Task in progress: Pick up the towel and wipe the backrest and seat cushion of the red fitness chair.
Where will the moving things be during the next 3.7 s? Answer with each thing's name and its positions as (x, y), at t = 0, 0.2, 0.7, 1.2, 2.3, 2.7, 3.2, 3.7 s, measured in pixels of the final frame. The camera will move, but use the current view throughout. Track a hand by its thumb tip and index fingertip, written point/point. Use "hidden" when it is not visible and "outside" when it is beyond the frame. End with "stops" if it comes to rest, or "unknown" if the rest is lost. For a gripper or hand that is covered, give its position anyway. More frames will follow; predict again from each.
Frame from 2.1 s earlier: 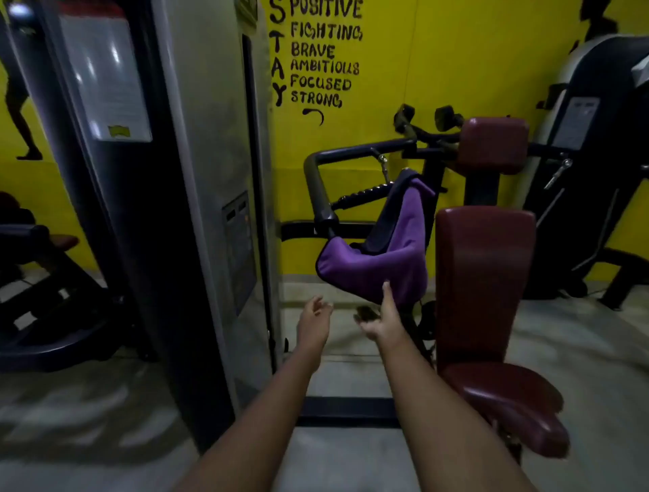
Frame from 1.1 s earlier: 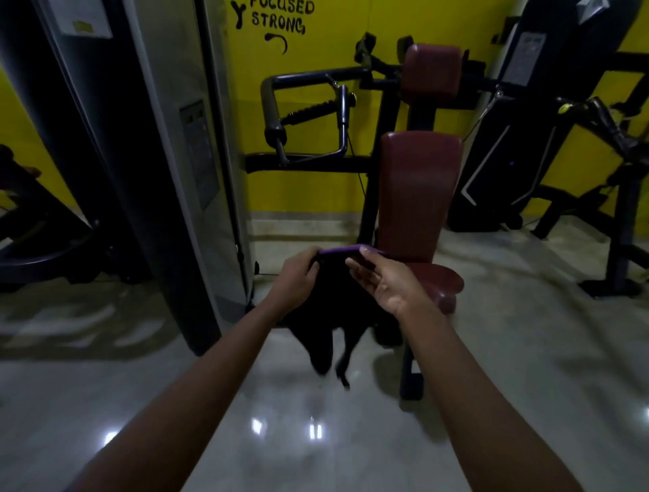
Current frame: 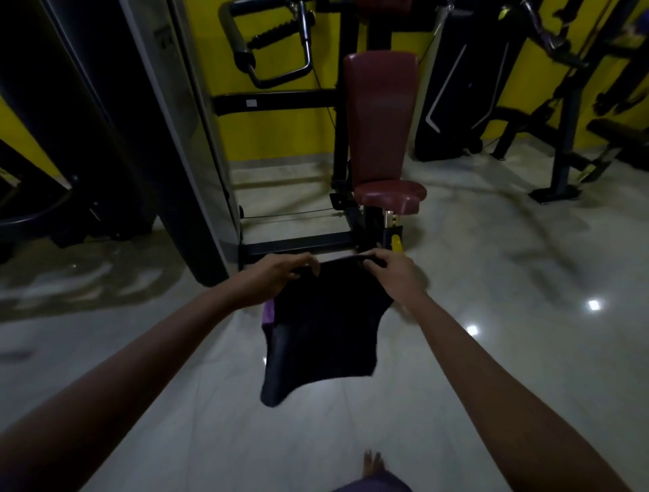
purple and black towel: (322, 323) (356, 318) (418, 257) (427, 232) (390, 156) (387, 109) (387, 93) (367, 71)
left hand: (297, 274)/(319, 269) (322, 281)/(343, 259) (413, 237)/(387, 214) (397, 207)/(393, 197) (380, 155)/(374, 150) (379, 101)/(382, 104) (373, 75)/(373, 80) (347, 62)/(344, 74)
right hand: (364, 258)/(359, 255) (380, 258)/(380, 253) (419, 246)/(413, 226) (436, 200)/(428, 189) (398, 138)/(399, 141) (396, 100)/(397, 95) (388, 93)/(395, 79) (353, 66)/(359, 54)

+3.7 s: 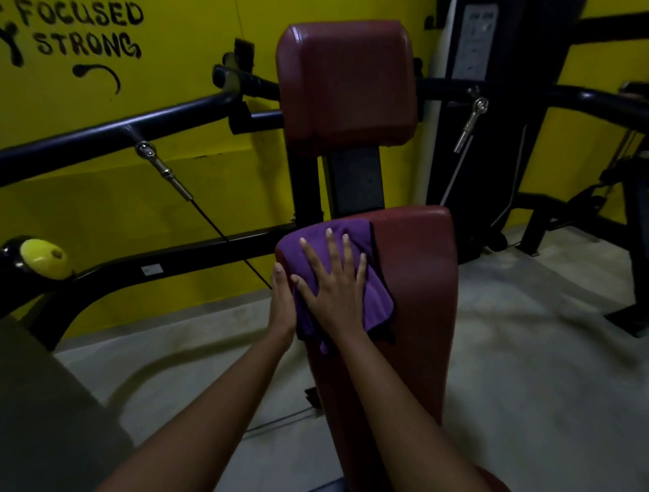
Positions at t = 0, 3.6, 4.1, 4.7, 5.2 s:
purple and black towel: (335, 279) (422, 426) (416, 404) (405, 360) (393, 251)
left hand: (282, 262)/(285, 264) (357, 411)/(330, 386) (348, 416)/(331, 394) (358, 388)/(339, 350) (345, 264)/(328, 230)
right hand: (299, 271)/(311, 237) (421, 412)/(442, 425) unknown

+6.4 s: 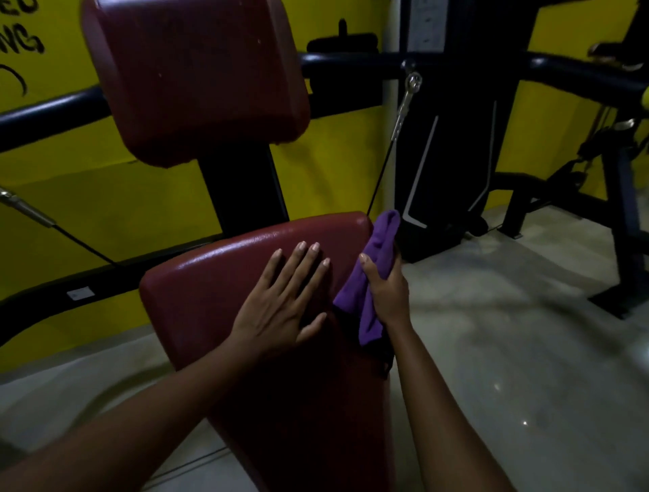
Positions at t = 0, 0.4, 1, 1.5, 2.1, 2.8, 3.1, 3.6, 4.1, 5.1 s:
purple and black towel: (372, 279) (379, 349) (382, 386) (382, 381) (384, 465) outside outside (155, 455) (159, 345) (233, 457)
left hand: (323, 307)/(321, 255) (323, 307)/(320, 255) (336, 357)/(351, 318) (346, 406)/(363, 369) (343, 427)/(364, 392) outside outside (123, 414)/(127, 403) (153, 308)/(166, 314) (207, 436)/(235, 424)
right hand: (358, 255)/(382, 238) (378, 324)/(388, 312) (390, 367)/(387, 362) (391, 368)/(390, 358) (392, 445)/(401, 446) outside outside (220, 346)/(196, 309) (225, 332)/(194, 297) (245, 402)/(208, 389)

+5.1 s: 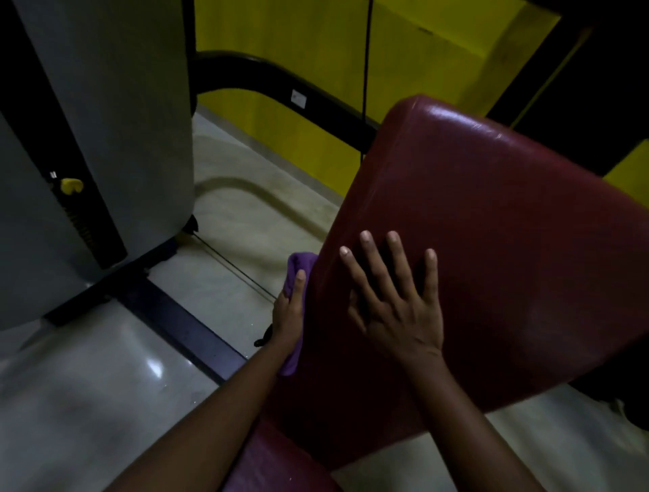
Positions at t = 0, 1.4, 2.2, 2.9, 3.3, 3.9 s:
purple and black towel: (296, 306) (235, 364) outside outside outside (317, 473)
left hand: (302, 272)/(314, 289) (238, 291)/(262, 306) outside outside outside/(288, 403) (333, 384)/(373, 353)
right hand: (360, 285)/(352, 243) (310, 342)/(319, 303) (302, 440)/(310, 399) outside outside (362, 458)/(419, 455)

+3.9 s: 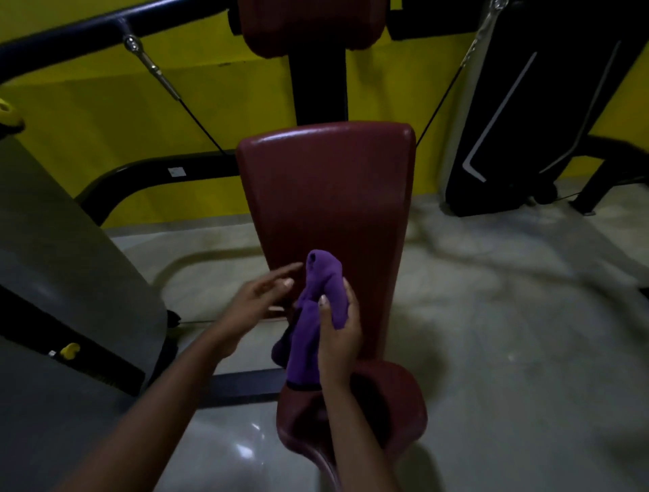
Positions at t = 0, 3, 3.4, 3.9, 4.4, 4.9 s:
purple and black towel: (313, 317) hidden hidden hidden (384, 232) (388, 296)

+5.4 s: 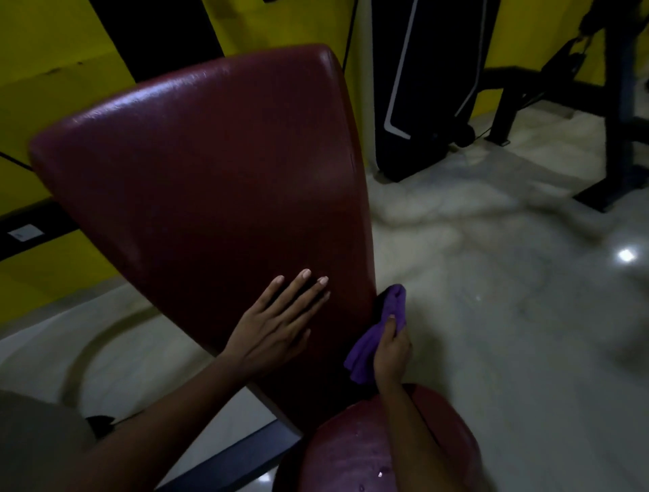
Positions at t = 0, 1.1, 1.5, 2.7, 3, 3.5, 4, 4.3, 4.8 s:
purple and black towel: (378, 335) (113, 311) (145, 302) (265, 404) (203, 428) (209, 423) outside outside outside
left hand: (306, 321)/(325, 285) (75, 239)/(98, 254) (88, 266)/(156, 272) (224, 379)/(261, 376) (144, 399)/(187, 385) (10, 288)/(203, 248) outside outside outside
right hand: (393, 315)/(396, 323) (195, 243)/(148, 209) (190, 244)/(139, 210) (255, 310)/(214, 308) (252, 338)/(194, 316) (45, 400)/(108, 221) outside outside outside

